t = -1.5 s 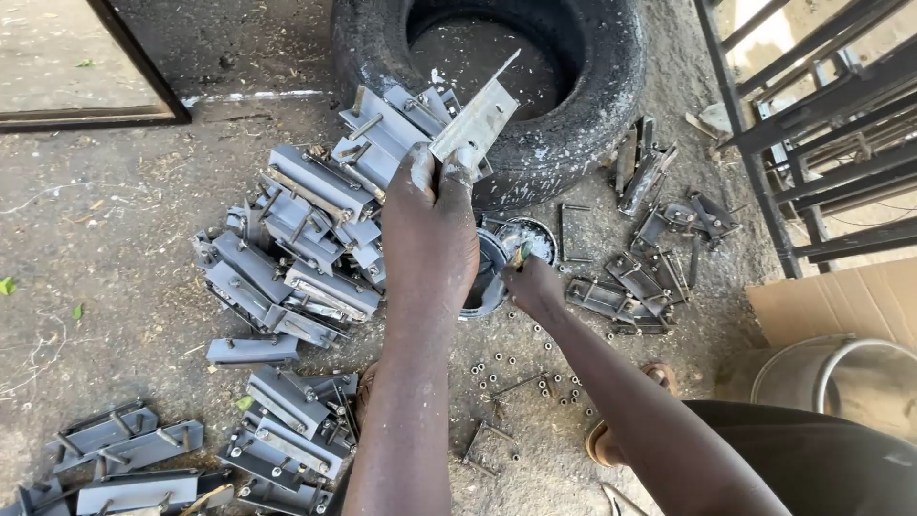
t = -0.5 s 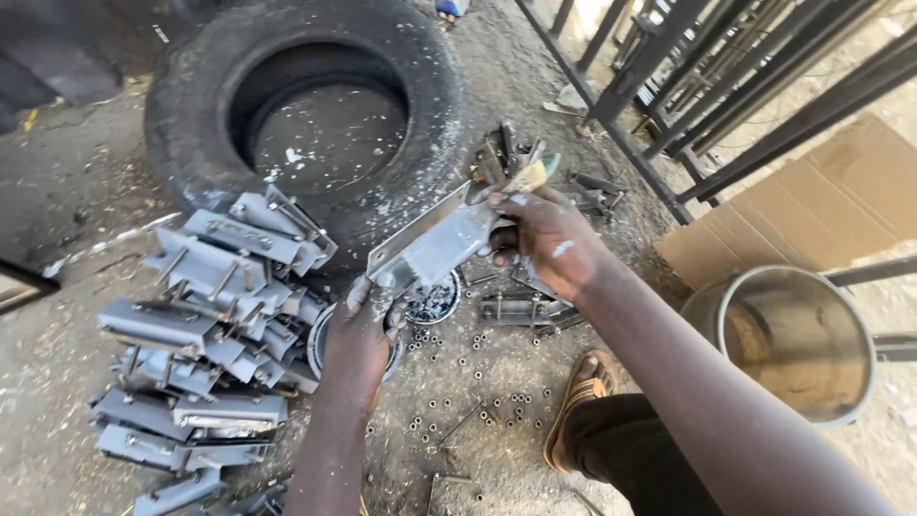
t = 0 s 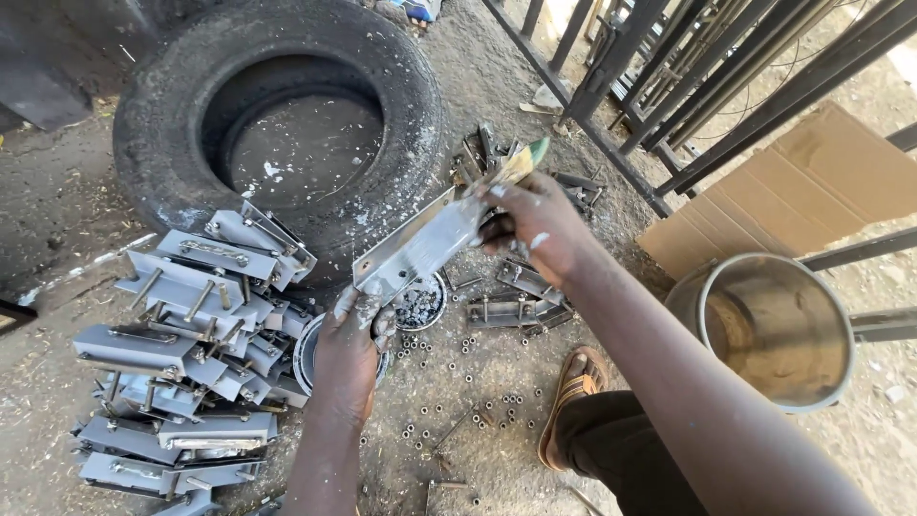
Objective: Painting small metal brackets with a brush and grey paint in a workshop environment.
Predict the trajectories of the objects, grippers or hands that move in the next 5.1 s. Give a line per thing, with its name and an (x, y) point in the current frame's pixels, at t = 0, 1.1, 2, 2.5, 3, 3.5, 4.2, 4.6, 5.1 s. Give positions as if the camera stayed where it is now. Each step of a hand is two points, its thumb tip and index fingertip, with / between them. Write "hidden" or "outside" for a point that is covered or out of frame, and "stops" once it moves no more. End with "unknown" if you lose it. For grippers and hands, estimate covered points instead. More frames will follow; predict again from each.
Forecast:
grey metal angle bracket: (415, 247) (389, 250) (397, 246) (393, 248) (396, 269) (399, 274) (400, 283) (410, 276) (402, 280)
paintbrush with green-tipped handle: (494, 182) (510, 181) (481, 196) (480, 193) (442, 234) (448, 242) (423, 250) stops
left hand: (368, 305)/(378, 288) (354, 304)/(364, 287) (365, 301)/(375, 281) (347, 298)/(373, 295) (362, 303)/(382, 310) (358, 302)/(374, 318) (368, 299)/(386, 314) (363, 311)/(376, 318) (370, 306)/(378, 313)
right hand: (487, 189)/(483, 195) (511, 177)/(505, 182) (472, 201)/(462, 198) (475, 197)/(469, 192) (438, 252)/(436, 229) (460, 251)/(434, 227) (425, 267)/(411, 248) (443, 266)/(426, 247) (448, 248)/(428, 235)

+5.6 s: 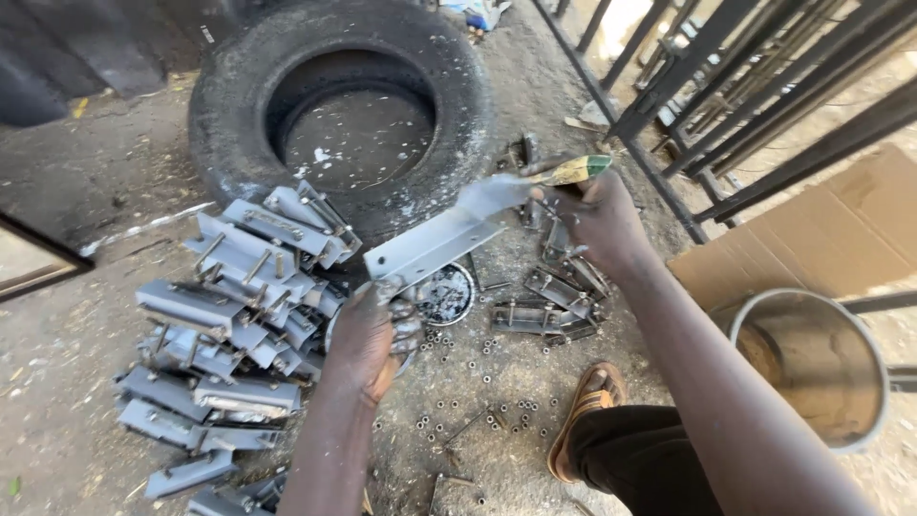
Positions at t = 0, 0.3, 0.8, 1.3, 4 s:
grey metal angle bracket: (431, 247) (410, 243) (382, 233) (372, 230) hidden
paintbrush with green-tipped handle: (533, 182) (526, 175) (503, 159) (442, 189) (826, 422)
left hand: (402, 280)/(406, 292) (379, 288)/(389, 296) (362, 290)/(374, 283) (366, 316)/(340, 278) unknown
right hand: (490, 219)/(478, 202) (523, 193)/(525, 201) (503, 184)/(502, 158) (441, 196)/(433, 199) (830, 446)/(820, 402)

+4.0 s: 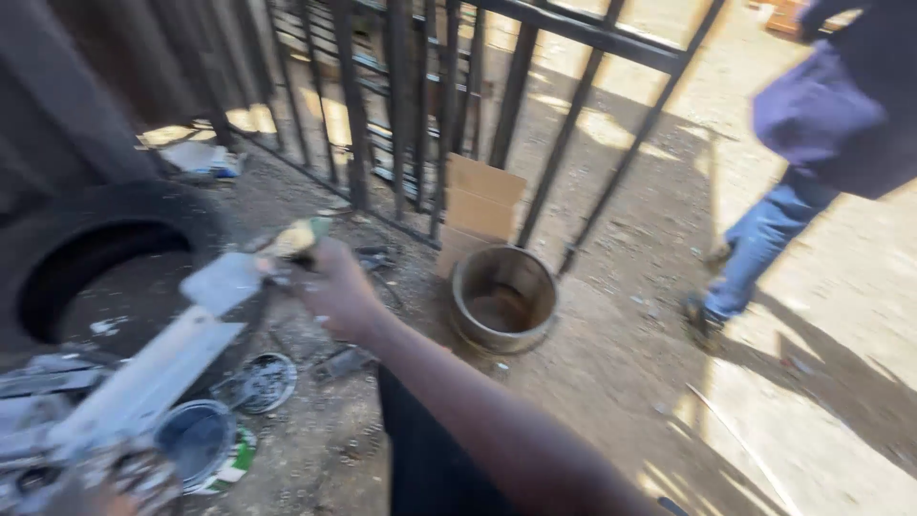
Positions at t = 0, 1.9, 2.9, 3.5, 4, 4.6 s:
grey metal angle bracket: hidden (185, 317) (191, 307) (155, 306) (150, 312) (155, 318)
paintbrush with green-tipped handle: (262, 259) (235, 233) (225, 246) (247, 210) (228, 230) (223, 228)
right hand: (262, 266)/(263, 255) (242, 241)/(240, 245) (219, 254)/(212, 259) (249, 221)/(248, 213) (233, 232)/(227, 234) (229, 231)/(230, 238)

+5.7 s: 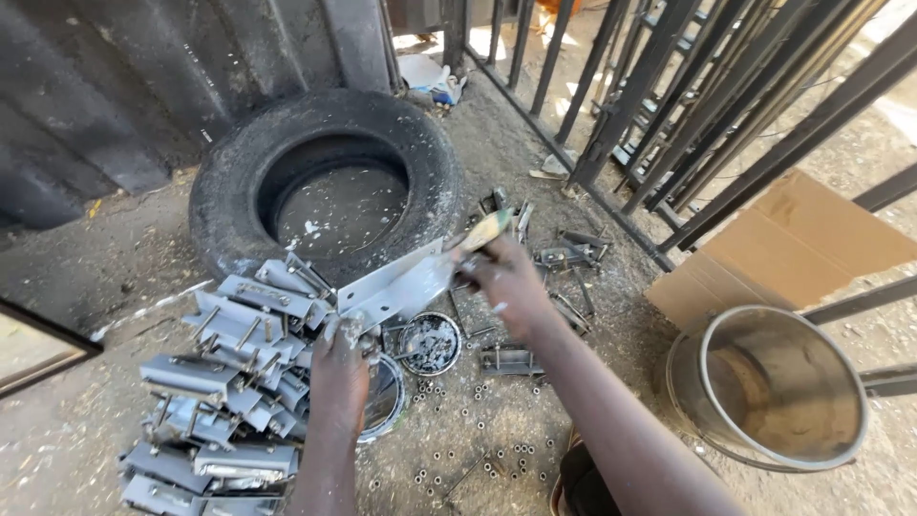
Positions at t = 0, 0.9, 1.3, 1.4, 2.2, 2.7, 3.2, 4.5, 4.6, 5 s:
grey metal angle bracket: (391, 288) (351, 323) (349, 307) (353, 303) (370, 293) (321, 263) (332, 248) (361, 259) (363, 261) (369, 256)
paintbrush with green-tipped handle: (458, 252) (488, 277) (473, 341) (469, 356) (447, 452) (542, 314) (513, 274) (518, 273) (518, 274) (512, 264)
metal plate with two long bolts: hidden outside outside outside (471, 423) (494, 266) (469, 243) (464, 268) (467, 270) (461, 258)
left hand: (346, 319)/(362, 320) (327, 348)/(328, 343) (320, 355)/(331, 345) (319, 357)/(329, 347) (328, 351)/(326, 330) (346, 335)/(347, 344) (382, 326)/(386, 334) (400, 337)/(418, 325) (400, 343)/(418, 332) (402, 332)/(418, 333)
right hand: (467, 261)/(457, 268) (491, 303)/(496, 291) (467, 450)/(476, 442) (466, 497)/(464, 492) (456, 451)/(448, 447) (519, 295)/(512, 271) (491, 256)/(468, 244) (486, 280)/(472, 271) (488, 281)/(474, 274) (483, 260)/(464, 221)

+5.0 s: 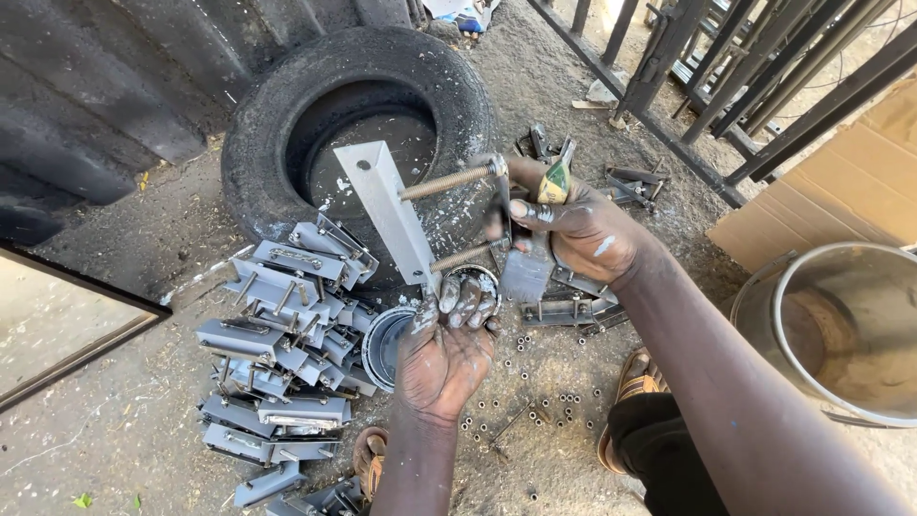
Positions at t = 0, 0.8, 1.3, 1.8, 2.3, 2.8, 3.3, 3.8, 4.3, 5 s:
grey metal angle bracket: (388, 215) (375, 228) (377, 228) (391, 217) (404, 217) (376, 204) (356, 212) (383, 208) (397, 211) (401, 212)
paintbrush with green-tipped handle: (545, 215) (530, 220) (522, 218) (525, 218) (528, 217) (509, 234) (513, 251) (544, 214) (532, 218) (530, 222)
metal plate with two long bolts: (481, 214) (462, 224) (459, 216) (458, 225) (488, 236) (471, 236) (463, 257) (514, 234) (510, 239) (505, 239)
left hand: (430, 293)/(446, 293) (423, 293)/(439, 308) (427, 303)/(442, 302) (427, 300)/(442, 312) (428, 303)/(435, 319) (414, 294)/(413, 317) (399, 292)/(399, 310) (417, 306)/(419, 298) (423, 302)/(419, 327) (428, 299)/(424, 327)
right hand: (511, 212)/(487, 169) (487, 202)/(467, 155) (478, 195)/(467, 154) (503, 180)/(481, 166) (478, 204)/(463, 171) (465, 218)/(454, 185) (459, 241)/(452, 215) (493, 193)/(479, 179) (481, 203)/(467, 192) (481, 207)/(469, 198)

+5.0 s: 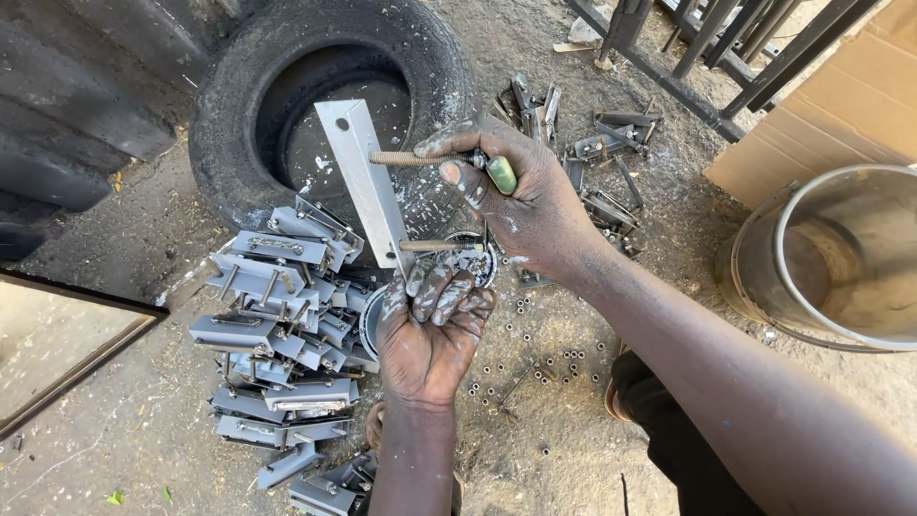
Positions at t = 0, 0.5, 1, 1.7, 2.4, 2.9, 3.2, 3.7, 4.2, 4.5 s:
grey metal angle bracket: (365, 183) (372, 196) (414, 201) (401, 196) (404, 207) (410, 204) (395, 210) (435, 205) (432, 206) (449, 218)
paintbrush with green-tipped handle: (502, 179) (510, 166) (514, 166) (495, 214) (503, 228) (520, 227) (507, 250) (528, 228) stops
metal plate with two long bolts: (460, 202) (465, 202) (471, 202) (430, 203) (433, 207) (437, 204) (411, 210) (453, 209) (449, 211) (465, 221)
left hand: (406, 274)/(406, 303) (412, 279)/(417, 299) (439, 291)/(453, 309) (423, 275)/(444, 289) (425, 271)/(445, 285) (427, 272)/(444, 292) (419, 272)/(439, 293) (442, 271)/(460, 299) (446, 280)/(463, 304) (466, 282)/(485, 306)
right hand: (445, 167)/(433, 159) (456, 163)/(445, 156) (462, 167)/(449, 160) (450, 205)/(435, 173) (432, 231)/(442, 209) (461, 214)/(462, 212) (453, 234)/(451, 239) (465, 209)/(469, 225) (466, 219)/(469, 226) (489, 219)/(481, 230)

